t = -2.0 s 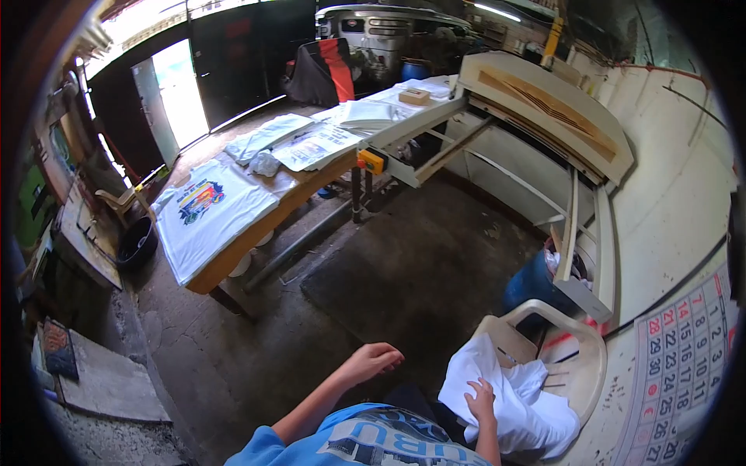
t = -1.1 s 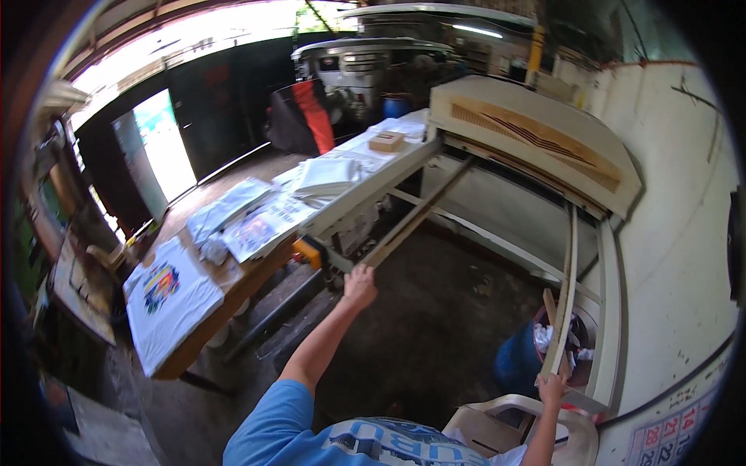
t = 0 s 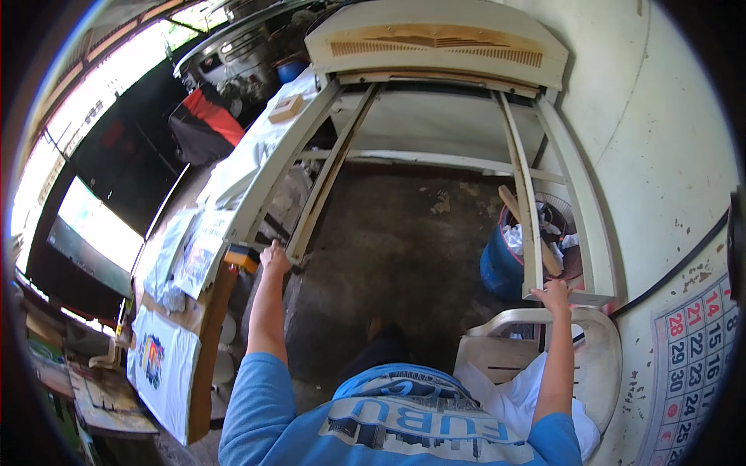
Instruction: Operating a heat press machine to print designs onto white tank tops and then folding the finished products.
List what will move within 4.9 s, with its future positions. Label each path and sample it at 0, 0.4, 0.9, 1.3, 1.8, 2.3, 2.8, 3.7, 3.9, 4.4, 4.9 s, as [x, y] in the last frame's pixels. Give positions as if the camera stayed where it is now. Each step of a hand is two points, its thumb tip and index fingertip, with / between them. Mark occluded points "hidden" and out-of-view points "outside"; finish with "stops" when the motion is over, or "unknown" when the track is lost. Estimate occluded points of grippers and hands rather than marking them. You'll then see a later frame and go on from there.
left hand: [283, 263]/[279, 252] [282, 264]/[274, 251] [284, 263]/[280, 251] [291, 264]/[285, 254] [291, 278]/[293, 261] [303, 273]/[297, 261] [300, 277]/[295, 264] [300, 278]/[300, 259] [300, 274]/[298, 258] [289, 246]/[288, 247] [293, 245]/[294, 246]
right hand: [533, 292]/[544, 294] [530, 303]/[543, 298] [531, 297]/[542, 293] [532, 298]/[545, 296] [533, 307]/[545, 303] [540, 296]/[551, 292] [532, 294]/[547, 288] [536, 296]/[552, 292] [534, 297]/[551, 292] [543, 285]/[558, 285] [543, 271]/[564, 277]

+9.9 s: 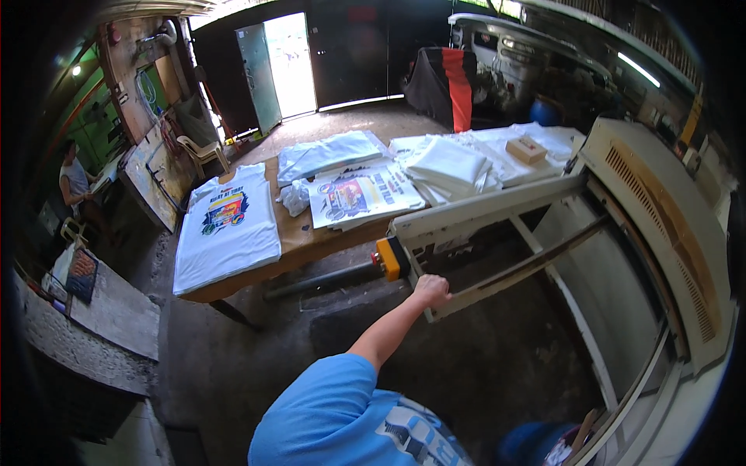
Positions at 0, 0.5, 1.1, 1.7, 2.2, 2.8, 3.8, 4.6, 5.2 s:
left hand: [449, 296]/[443, 295] [453, 300]/[447, 298] [447, 303]/[435, 296] [455, 303]/[451, 264] [439, 306]/[429, 294] [454, 292]/[451, 289] [421, 371]/[427, 364] [396, 301]/[400, 300] [471, 224]/[469, 220]
right hand: outside outside outside outside outside outside outside outside [359, 446]/[362, 445]

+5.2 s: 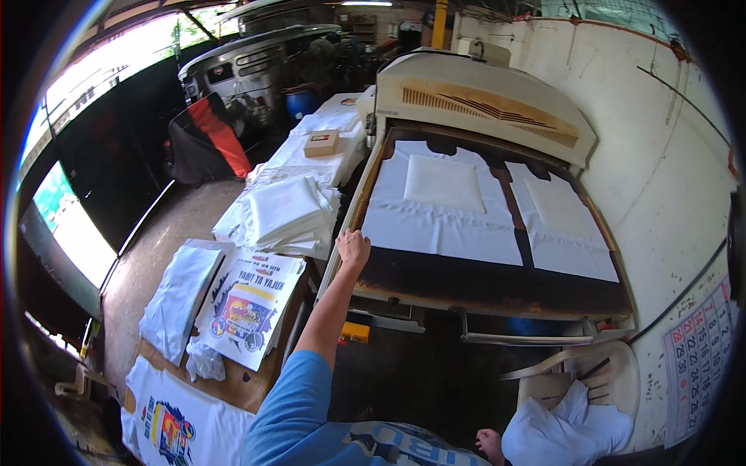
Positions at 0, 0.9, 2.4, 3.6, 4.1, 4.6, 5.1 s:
white printed tank top panel: [443, 207] [453, 210] [416, 275] [407, 248] stops
white printed tank top panel: [561, 224] [561, 224] [546, 270] [540, 276] stops
white transfer paper sheet: [444, 184] [444, 184] [444, 184] [407, 295] [428, 301] [420, 306] [352, 287]
white transfer paper sheet: [559, 206] [559, 206] [559, 206] [491, 289] [434, 303] [418, 308] [347, 285]
left hand: [367, 239]/[360, 238] [361, 230]/[361, 230] [339, 292]/[344, 293] [367, 354]/[368, 350] [371, 326]/[376, 327] [383, 334]/[385, 338] [294, 335]/[302, 336]
right hand: [480, 436]/[478, 434] outside [510, 322]/[512, 324] [447, 308]/[445, 308] [399, 361]/[399, 361] [442, 362]/[425, 365] [367, 302]/[369, 297]

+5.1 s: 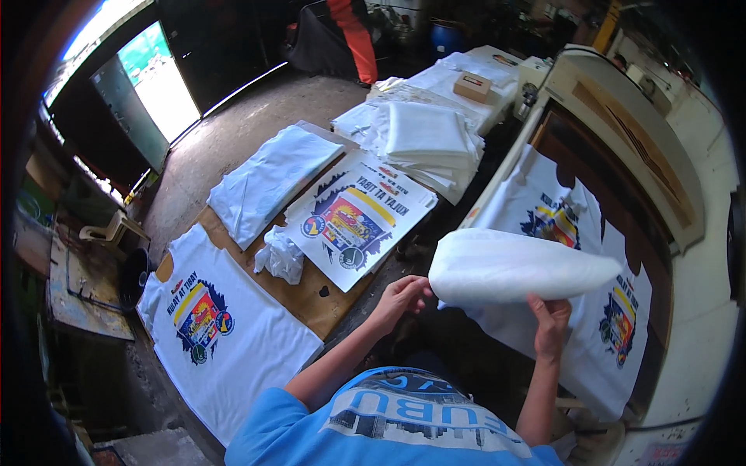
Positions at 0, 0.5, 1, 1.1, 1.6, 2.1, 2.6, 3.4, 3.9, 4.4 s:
white printed tank top panel: [608, 330] [608, 330] [608, 330] [608, 330] [608, 330] [608, 330] [608, 330] [595, 324] [591, 375] [673, 211]
white transfer paper sheet: [519, 267] [453, 126] [437, 111] [432, 127] [427, 134] stops
white transfer paper sheet: [521, 266] [452, 121] [436, 108] [432, 125] [427, 133] stops
left hand: [422, 283]/[428, 285] [312, 300]/[286, 299] [314, 296]/[293, 305] [314, 300]/[295, 309] [316, 303]/[317, 314] [320, 286]/[306, 298] [409, 357]/[407, 347] [530, 360]/[528, 360] [562, 412]/[561, 408] [658, 150]/[656, 134]
right hand: [537, 293]/[539, 289] [480, 88]/[482, 90] [445, 134]/[446, 139] [441, 147]/[442, 153] [430, 162]/[425, 168] [371, 301]/[375, 311] [453, 363]/[448, 364] [596, 413]/[595, 411] [640, 442]/[646, 433] unknown

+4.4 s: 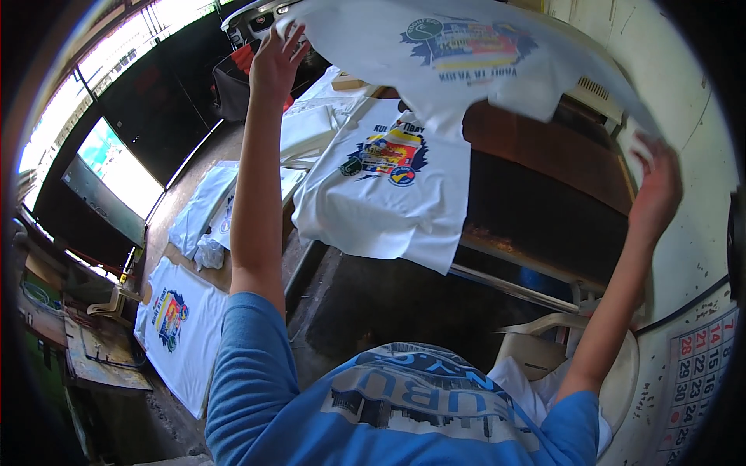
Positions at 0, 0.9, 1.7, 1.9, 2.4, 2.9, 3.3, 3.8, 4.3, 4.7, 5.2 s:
white printed tank top panel: [387, 177] hidden hidden hidden [330, 219] [284, 351] [253, 368] [219, 402] [181, 368] [100, 303] [152, 323]
white printed tank top panel: [466, 49] [390, 186] [391, 186] [387, 191] [389, 293] [299, 355] [253, 364] [226, 390] [188, 362] [102, 298] [147, 322]
left hand: [268, 41]/[275, 31] [295, 234]/[302, 235] [283, 236]/[289, 238] [278, 247]/[283, 248] [324, 384]/[321, 389] [215, 407]/[218, 404] [166, 429]/[168, 426] outside [107, 424]/[109, 419] [58, 364]/[58, 359] [142, 396]/[143, 395]
right hand: [653, 143]/[643, 133] [457, 273]/[455, 276] [473, 274]/[476, 274] [474, 288]/[475, 287] [470, 358]/[471, 362] [372, 276]/[371, 278] [284, 235]/[281, 233] [216, 263]/[215, 259] [131, 228]/[132, 229] [98, 190]/[97, 188] [184, 260]/[185, 261]

